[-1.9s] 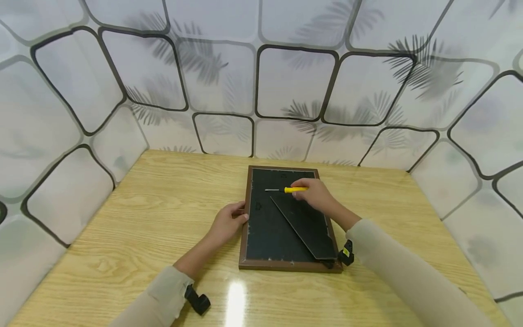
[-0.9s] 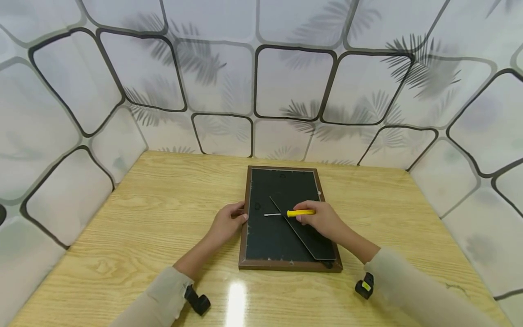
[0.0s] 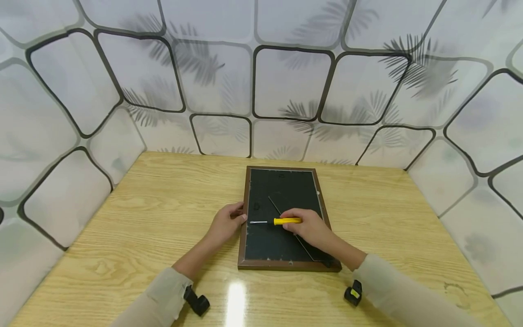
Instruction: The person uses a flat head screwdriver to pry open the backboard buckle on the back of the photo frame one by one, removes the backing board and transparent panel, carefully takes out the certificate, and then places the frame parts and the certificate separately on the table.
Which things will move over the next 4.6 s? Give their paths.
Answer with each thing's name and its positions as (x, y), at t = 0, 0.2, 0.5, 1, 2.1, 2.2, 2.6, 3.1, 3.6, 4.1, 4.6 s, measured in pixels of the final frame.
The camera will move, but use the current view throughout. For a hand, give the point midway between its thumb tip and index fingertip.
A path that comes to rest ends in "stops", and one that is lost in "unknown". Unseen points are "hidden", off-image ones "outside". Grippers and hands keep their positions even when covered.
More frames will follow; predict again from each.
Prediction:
yellow-handled screwdriver: (277, 222) (277, 222) (276, 222) (275, 222) (272, 218) (272, 218) (269, 212) (264, 209) (258, 204) (252, 203) (253, 204)
right hand: (282, 223) (282, 223) (281, 223) (279, 224) (275, 219) (274, 217) (271, 212) (264, 208) (256, 206) (250, 205) (251, 206)

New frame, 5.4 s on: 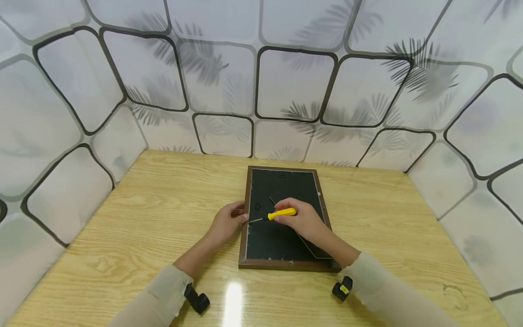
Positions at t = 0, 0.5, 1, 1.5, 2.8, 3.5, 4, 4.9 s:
yellow-handled screwdriver: (272, 216) (279, 220) (299, 206) (309, 197) (309, 200) (311, 234) (312, 230) (320, 211)
left hand: (247, 208) (247, 209) (247, 209) (247, 216) (240, 213) (243, 177) (242, 176) (226, 203)
right hand: (275, 214) (282, 220) (301, 205) (310, 197) (312, 200) (315, 232) (316, 230) (322, 210)

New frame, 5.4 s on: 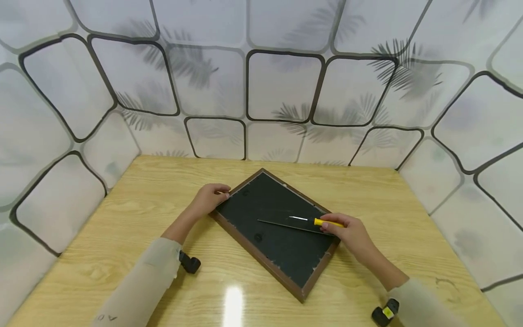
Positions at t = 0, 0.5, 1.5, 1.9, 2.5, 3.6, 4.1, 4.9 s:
yellow-handled screwdriver: (318, 222) (317, 221) (314, 225) (314, 226) (317, 208) (273, 201) (263, 200) (257, 199)
brown photo frame with black backing: (277, 224) (276, 224) (280, 227) (281, 227) (288, 225) stops
left hand: (230, 191) (230, 194) (229, 199) (229, 198) (228, 211) stops
right hand: (321, 221) (319, 219) (317, 224) (317, 224) (319, 207) (276, 200) (265, 199) (259, 199)

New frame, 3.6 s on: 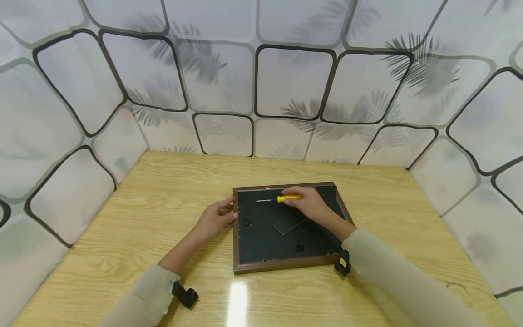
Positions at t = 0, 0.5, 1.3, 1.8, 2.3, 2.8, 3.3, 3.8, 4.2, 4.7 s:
yellow-handled screwdriver: (280, 199) (269, 197) (264, 196) (262, 196) (260, 193) (257, 188) (259, 190) (253, 186) (250, 183) (241, 180)
right hand: (283, 197) (272, 196) (265, 196) (263, 196) (261, 190) (258, 187) (260, 189) (252, 185) (245, 183) (237, 181)

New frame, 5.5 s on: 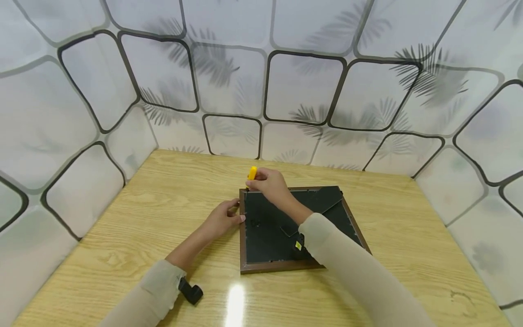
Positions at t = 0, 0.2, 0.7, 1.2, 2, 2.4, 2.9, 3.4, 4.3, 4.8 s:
yellow-handled screwdriver: (252, 179) (257, 181) (262, 185) (269, 195) (321, 198) (383, 209) (441, 242) (449, 262) (445, 269) (447, 269)
right hand: (247, 180) (254, 181) (260, 184) (271, 195) (324, 202) (385, 212) (445, 244) (452, 266) (446, 268) (388, 233)

